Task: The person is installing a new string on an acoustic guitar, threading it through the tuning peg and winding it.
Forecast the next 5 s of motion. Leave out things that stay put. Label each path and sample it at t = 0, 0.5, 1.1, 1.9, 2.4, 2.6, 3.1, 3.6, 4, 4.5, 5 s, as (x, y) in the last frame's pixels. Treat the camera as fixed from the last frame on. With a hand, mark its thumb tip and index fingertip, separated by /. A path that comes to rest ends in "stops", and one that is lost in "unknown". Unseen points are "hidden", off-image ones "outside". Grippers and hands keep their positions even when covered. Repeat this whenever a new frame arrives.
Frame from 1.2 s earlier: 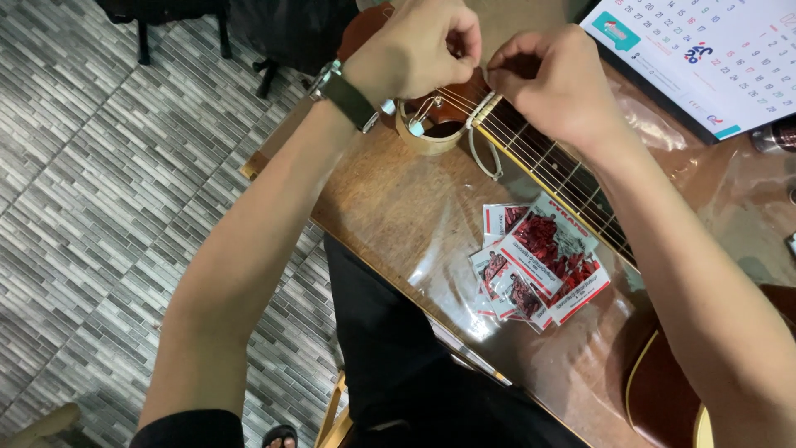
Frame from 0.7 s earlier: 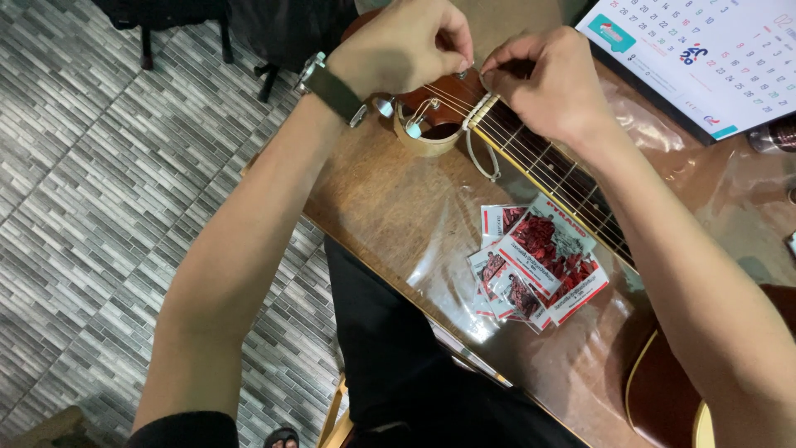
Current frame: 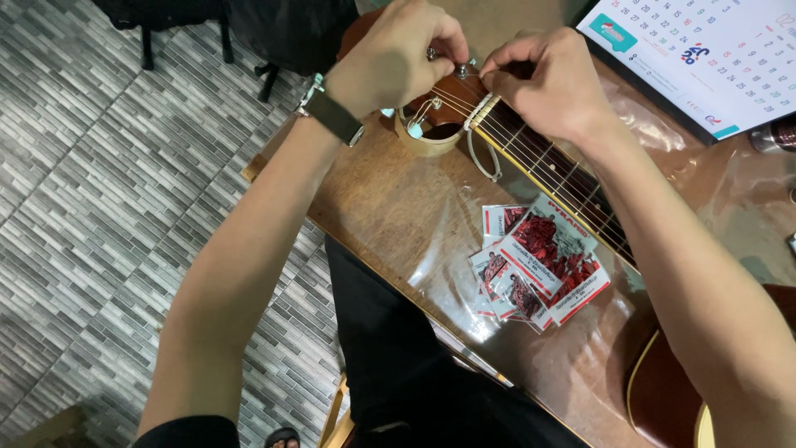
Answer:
thin metal guitar string: (476, 71) (475, 72) (475, 70) (470, 66) (468, 68) (467, 68) (475, 69) (489, 91) (484, 85) (475, 81) (475, 82)
left hand: (454, 64)/(462, 62) (459, 69)/(460, 65) (468, 68)/(458, 70) (468, 70)/(457, 69) (456, 55)/(463, 67) (457, 62)/(457, 72) (457, 66)/(454, 74) (455, 67)/(453, 70) stops
right hand: (490, 79)/(481, 81) (490, 78)/(478, 77) (495, 77)/(481, 76) (493, 81)/(474, 74) (486, 79)/(477, 79) (477, 76)/(472, 78) (495, 70)/(484, 66) (513, 111)/(503, 107) (498, 94)/(498, 96) (492, 91)/(514, 93) (491, 96)/(484, 93)

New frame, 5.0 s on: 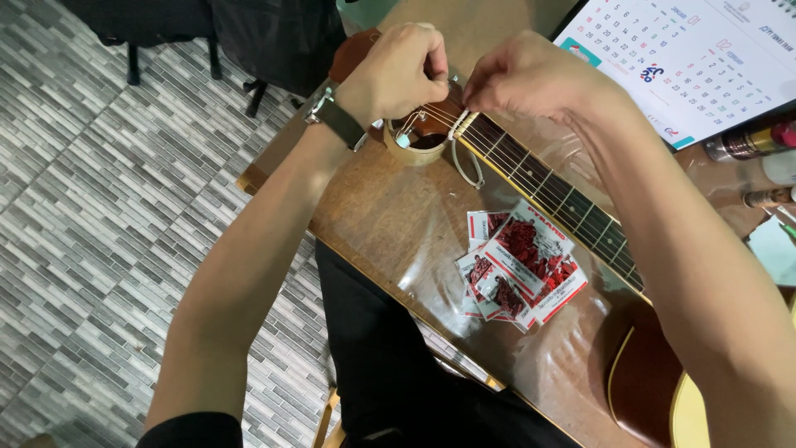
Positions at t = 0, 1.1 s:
right hand: (472, 108)/(465, 105) (491, 96)/(473, 95)

